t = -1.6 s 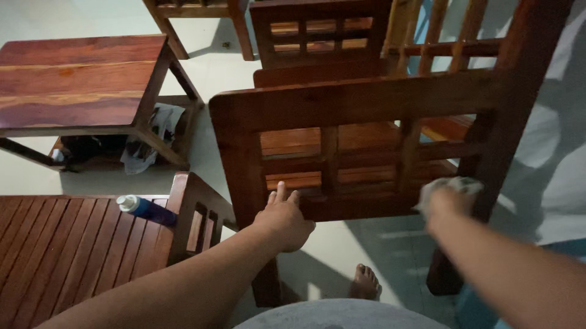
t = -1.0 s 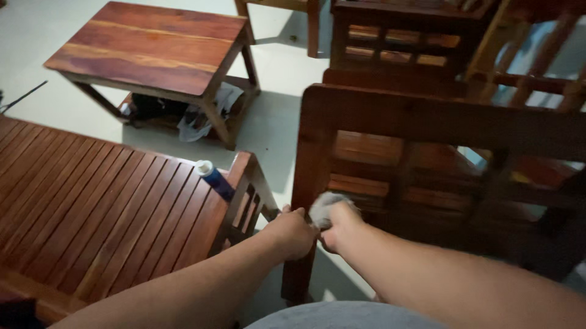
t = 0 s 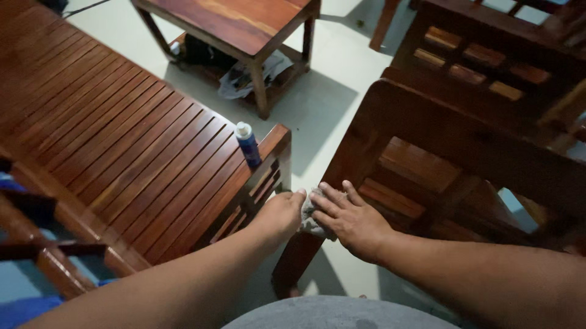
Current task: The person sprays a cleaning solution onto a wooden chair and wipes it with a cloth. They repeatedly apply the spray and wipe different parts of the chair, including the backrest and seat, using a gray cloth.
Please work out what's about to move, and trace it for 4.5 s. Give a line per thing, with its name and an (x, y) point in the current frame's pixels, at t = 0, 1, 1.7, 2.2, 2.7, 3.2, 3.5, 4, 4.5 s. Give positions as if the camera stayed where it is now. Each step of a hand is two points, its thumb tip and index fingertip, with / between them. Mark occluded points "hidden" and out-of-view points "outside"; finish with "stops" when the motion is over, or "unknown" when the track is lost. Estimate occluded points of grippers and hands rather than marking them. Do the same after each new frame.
gray cloth: (313, 217) (300, 176) (509, 107) (486, 98) outside outside outside outside (458, 101)
left hand: (301, 191)/(307, 207) (284, 207)/(288, 220) (441, 156)/(425, 115) (463, 154)/(462, 103) outside outside outside outside (409, 173)/(392, 100)
right hand: (336, 228)/(314, 209) (325, 183)/(301, 163) (485, 150)/(517, 113) (479, 146)/(490, 100) outside outside outside outside (454, 128)/(467, 93)

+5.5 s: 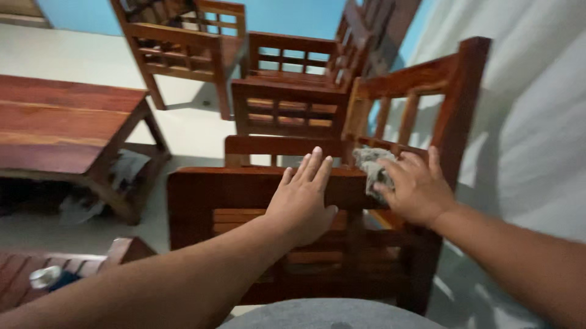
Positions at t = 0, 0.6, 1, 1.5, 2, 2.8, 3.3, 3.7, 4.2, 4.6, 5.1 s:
gray cloth: (373, 168) (462, 171) (444, 141) (461, 45) (449, 181) (393, 234) (382, 242) (384, 244) (388, 237) (375, 236) (461, 214)
left hand: (334, 210)/(327, 156) (393, 191)/(389, 148) (413, 186)/(413, 141) (411, 180)/(404, 143) (406, 212)/(408, 175) (383, 266)/(380, 228) (362, 239)/(347, 202) (365, 260)/(363, 215) (358, 264)/(357, 216) (358, 261)/(354, 215) (404, 271)/(413, 232)
right hand: (377, 187)/(379, 160) (463, 173)/(481, 159) (426, 163)/(455, 139) (435, 70)/(477, 39) (425, 189)/(460, 175) (391, 260)/(393, 250) (390, 242)/(387, 239) (398, 257)/(391, 244) (399, 260)/(395, 245) (382, 252)/(377, 241) (432, 222)/(461, 217)

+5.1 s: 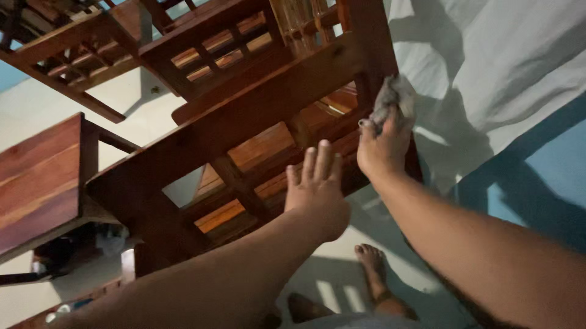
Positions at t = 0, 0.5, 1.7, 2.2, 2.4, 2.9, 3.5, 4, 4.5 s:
gray cloth: (392, 102) (416, 192) (350, 197) (256, 226) (303, 196) (247, 247) (166, 285) (57, 250) outside
left hand: (335, 197)/(335, 150) (335, 189)/(332, 144) (250, 267)/(234, 228) (196, 294)/(188, 267) (195, 308)/(186, 280) (185, 319)/(172, 296) outside/(166, 315) outside/(147, 325) outside
right hand: (365, 124)/(394, 105) (393, 177)/(398, 175) (304, 185)/(307, 183) (253, 228)/(268, 219) (293, 216)/(305, 190) (234, 256)/(248, 225) (173, 322)/(160, 288) (116, 280)/(58, 257) (172, 328)/outside

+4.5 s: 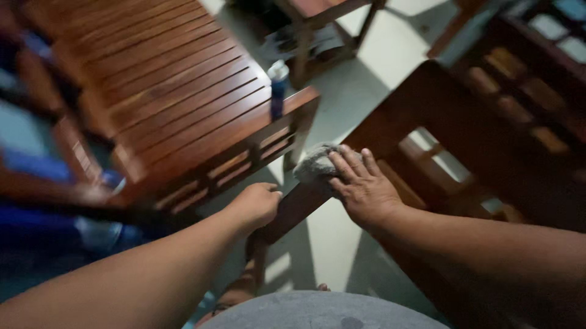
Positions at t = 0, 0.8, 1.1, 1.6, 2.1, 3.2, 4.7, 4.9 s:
gray cloth: (318, 164) (274, 220) (277, 169) (286, 185) (278, 194) (373, 127) (508, 159) (438, 112)
left hand: (280, 193)/(278, 188) (264, 223)/(261, 215) (269, 211)/(268, 205) (259, 202)/(256, 196) (261, 197)/(260, 192) (369, 145)/(363, 129) (409, 136)/(404, 101) (379, 146)/(373, 121)
right hand: (345, 192)/(328, 172) (299, 237)/(280, 235) (305, 191)/(296, 170) (295, 199)/(295, 191) (280, 218)/(287, 196) (385, 179)/(385, 142) (515, 172)/(551, 132) (444, 124)/(464, 78)

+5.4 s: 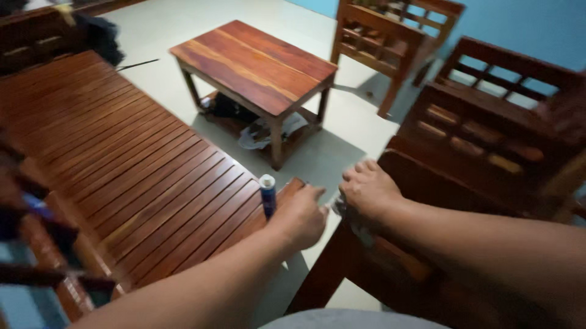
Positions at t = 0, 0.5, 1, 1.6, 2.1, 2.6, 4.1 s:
gray cloth: (346, 203) (460, 185) outside outside outside outside outside
left hand: (325, 209)/(321, 191) (434, 203)/(435, 170) (502, 211)/(489, 166) (510, 220)/(519, 166) (558, 244)/(576, 188) (543, 239)/(572, 189) (494, 223)/(511, 170)
right hand: (348, 203)/(345, 191) (464, 194)/(488, 174) outside outside outside outside outside

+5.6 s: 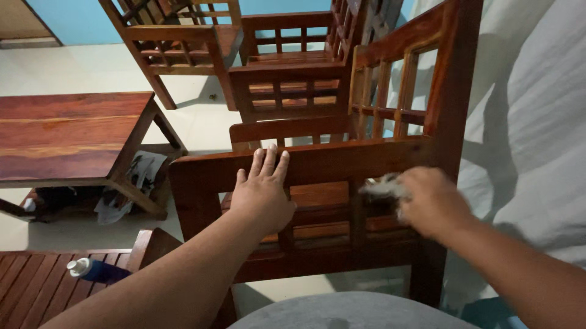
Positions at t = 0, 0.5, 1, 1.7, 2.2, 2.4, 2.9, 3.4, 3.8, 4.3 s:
gray cloth: (387, 192) (372, 264) (344, 214) (312, 221) (311, 281) (340, 230) (351, 273) (333, 247) (324, 254) (275, 264)
left hand: (292, 205)/(284, 151) (283, 194)/(275, 153) (273, 213)/(266, 161) (273, 211)/(268, 160) (272, 209)/(265, 157) (273, 210)/(265, 158) (274, 207)/(265, 160) (275, 211)/(264, 160) (267, 213)/(262, 163) (226, 259)/(202, 225)
right hand: (406, 205)/(403, 183) (385, 278)/(387, 255) (358, 249)/(341, 219) (312, 238)/(318, 227) (337, 273)/(323, 264) (354, 244)/(349, 216) (375, 283)/(364, 260) (324, 272)/(324, 251) (343, 271)/(342, 259) (292, 292)/(289, 251)

